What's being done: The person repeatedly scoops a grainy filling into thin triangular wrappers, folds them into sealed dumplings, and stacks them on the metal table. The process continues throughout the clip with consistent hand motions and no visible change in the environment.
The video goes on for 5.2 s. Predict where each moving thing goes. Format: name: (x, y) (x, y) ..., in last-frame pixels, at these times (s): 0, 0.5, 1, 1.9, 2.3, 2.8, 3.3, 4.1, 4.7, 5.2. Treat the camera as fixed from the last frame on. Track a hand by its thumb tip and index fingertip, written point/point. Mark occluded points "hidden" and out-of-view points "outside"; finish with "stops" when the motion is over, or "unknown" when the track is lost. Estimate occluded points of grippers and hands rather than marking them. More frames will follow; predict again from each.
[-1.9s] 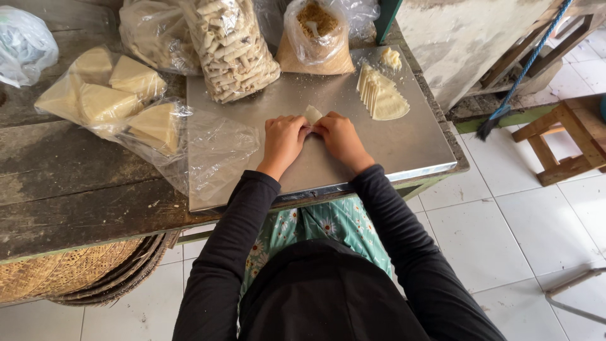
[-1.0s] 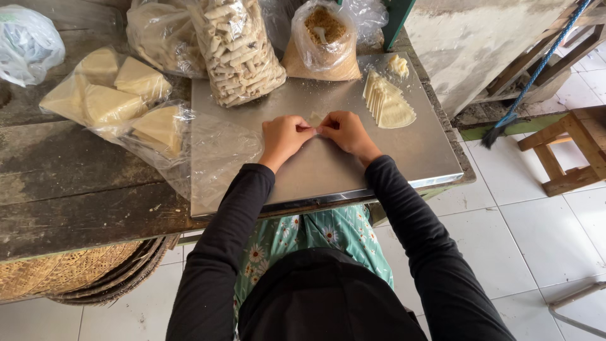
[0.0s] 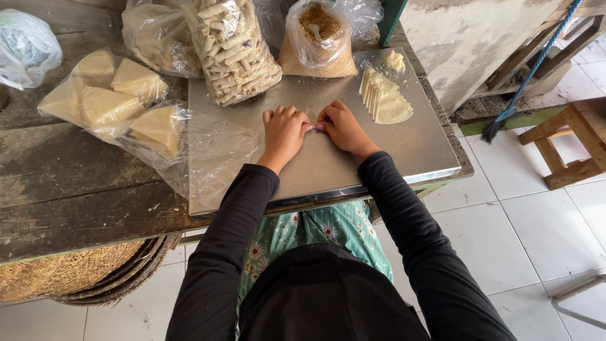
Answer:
thin triangular pastry wrapper: (313, 122) (311, 123) (308, 118) (306, 114) (305, 109) hidden hidden hidden hidden hidden
thin triangular pastry wrapper: hidden hidden hidden hidden hidden hidden hidden (392, 109) (402, 82) (327, 124)
left hand: (310, 125)/(305, 124) (309, 124)/(304, 124) (304, 117)/(301, 118) (301, 110)/(293, 101) (309, 104)/(301, 102) outside unknown
right hand: (318, 126)/(322, 122) (314, 126)/(318, 120) (313, 116)/(316, 114) (309, 108)/(316, 104) (329, 75)/(327, 87) (426, 73)/(418, 88) (439, 90)/(434, 98) (386, 128)/(388, 121) (415, 67)/(414, 67) (333, 117)/(330, 112)

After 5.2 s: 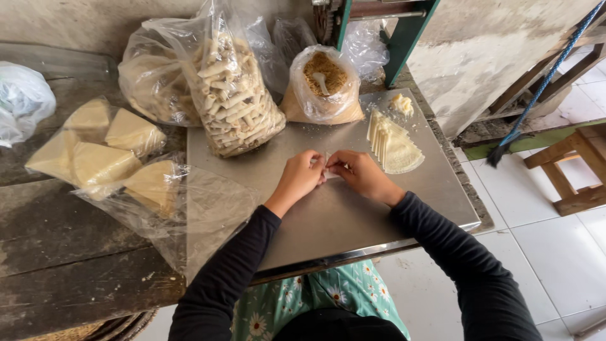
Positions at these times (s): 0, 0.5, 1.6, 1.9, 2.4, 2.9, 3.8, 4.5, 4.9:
small plastic spoon: (321, 81) (321, 81) (326, 62) (328, 66) (328, 66) (342, 65) (333, 173) (337, 176) (344, 73)
left hand: (322, 159)/(322, 161) (328, 178)/(312, 167) (330, 181)/(318, 178) (333, 180)/(318, 175) (329, 178)/(320, 174) (317, 175)/(312, 170) (309, 177)/(304, 165) (305, 175)/(305, 165) (311, 180)/(307, 166)
right hand: (335, 164)/(332, 159) (327, 89)/(328, 76) (345, 42)/(338, 47) (345, 48)/(337, 53) (351, 47)/(340, 53) (378, 55)/(367, 56) (358, 176)/(352, 172) (367, 192)/(361, 185) (366, 94)/(361, 84)

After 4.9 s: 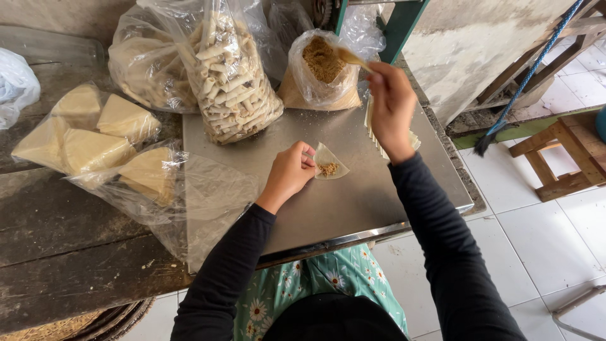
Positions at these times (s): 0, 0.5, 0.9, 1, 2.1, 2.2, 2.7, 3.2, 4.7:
small plastic spoon: (352, 59) (325, 69) stops
left hand: (316, 168)/(312, 154) (320, 165)/(313, 153) (320, 165)/(313, 154) (321, 164)/(314, 153) (320, 169)/(317, 166) (320, 170)/(316, 167) (319, 162)/(316, 164) (318, 164)/(316, 166) (321, 165)/(318, 161)
right hand: (375, 80)/(371, 70) (348, 153)/(351, 145) (345, 168)/(349, 166) (342, 167)/(346, 164) (325, 174)/(323, 168) (325, 170)/(323, 166) (326, 165)/(324, 163) (324, 166)/(328, 161) (328, 165)/(330, 159)

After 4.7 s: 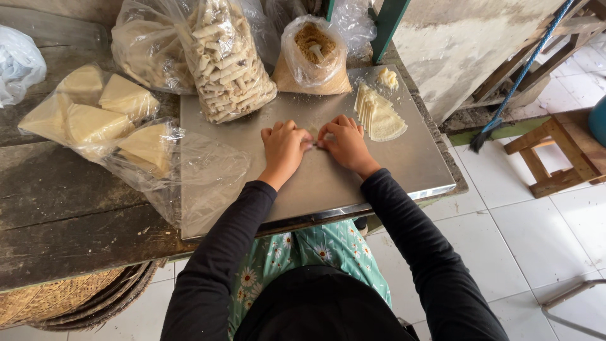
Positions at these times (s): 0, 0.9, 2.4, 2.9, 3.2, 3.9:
thin triangular pastry wrapper: hidden hidden hidden (382, 122) (394, 104) (332, 138)
right hand: (320, 145)/(322, 140) (318, 136)/(322, 134) (395, 121)/(400, 119) (383, 132)/(385, 129) (411, 88)/(410, 89) (333, 74)/(338, 51)

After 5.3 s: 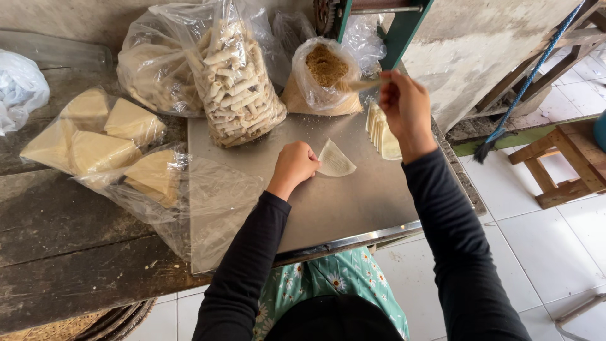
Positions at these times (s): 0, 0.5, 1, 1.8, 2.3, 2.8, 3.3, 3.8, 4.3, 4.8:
small plastic spoon: (360, 85) (339, 160) (345, 166) (326, 67) stops
left hand: (318, 163)/(314, 166) (317, 164)/(314, 162) (319, 163)/(314, 159) (317, 169)/(321, 160) (328, 167)/(324, 163) (328, 174)/(324, 165) (328, 169)/(324, 164) (329, 167)/(324, 166) (326, 161)/(319, 160) (326, 159)/(322, 159)
right hand: (396, 74)/(383, 78) (368, 155)/(358, 156) (374, 174)/(367, 169) (350, 88)/(364, 64) (351, 169)/(359, 169) (336, 172)/(333, 166) (333, 173)/(332, 167) (333, 169)/(338, 165) (331, 160)/(337, 157) (334, 159)/(337, 157)

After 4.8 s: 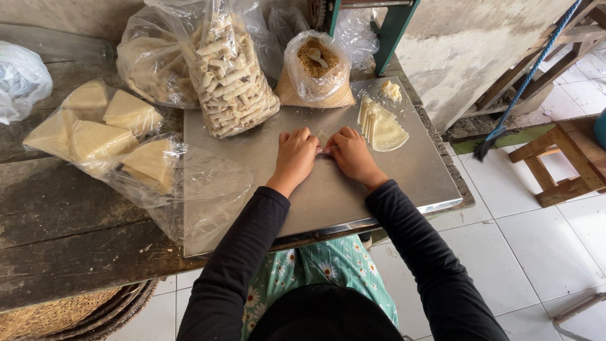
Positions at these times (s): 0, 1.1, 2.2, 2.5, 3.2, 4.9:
thin triangular pastry wrapper: (321, 148) (321, 146) (320, 141) (316, 134) (318, 132) hidden
left hand: (319, 149)/(315, 149) (318, 146)/(314, 145) (313, 137)/(306, 136) (311, 123)/(304, 120) (313, 130)/(309, 129) outside
right hand: (327, 149)/(330, 147) (326, 148)/(330, 144) (326, 138)/(331, 136) (320, 125)/(327, 125) (332, 112)/(336, 118) (340, 106)/(346, 102)

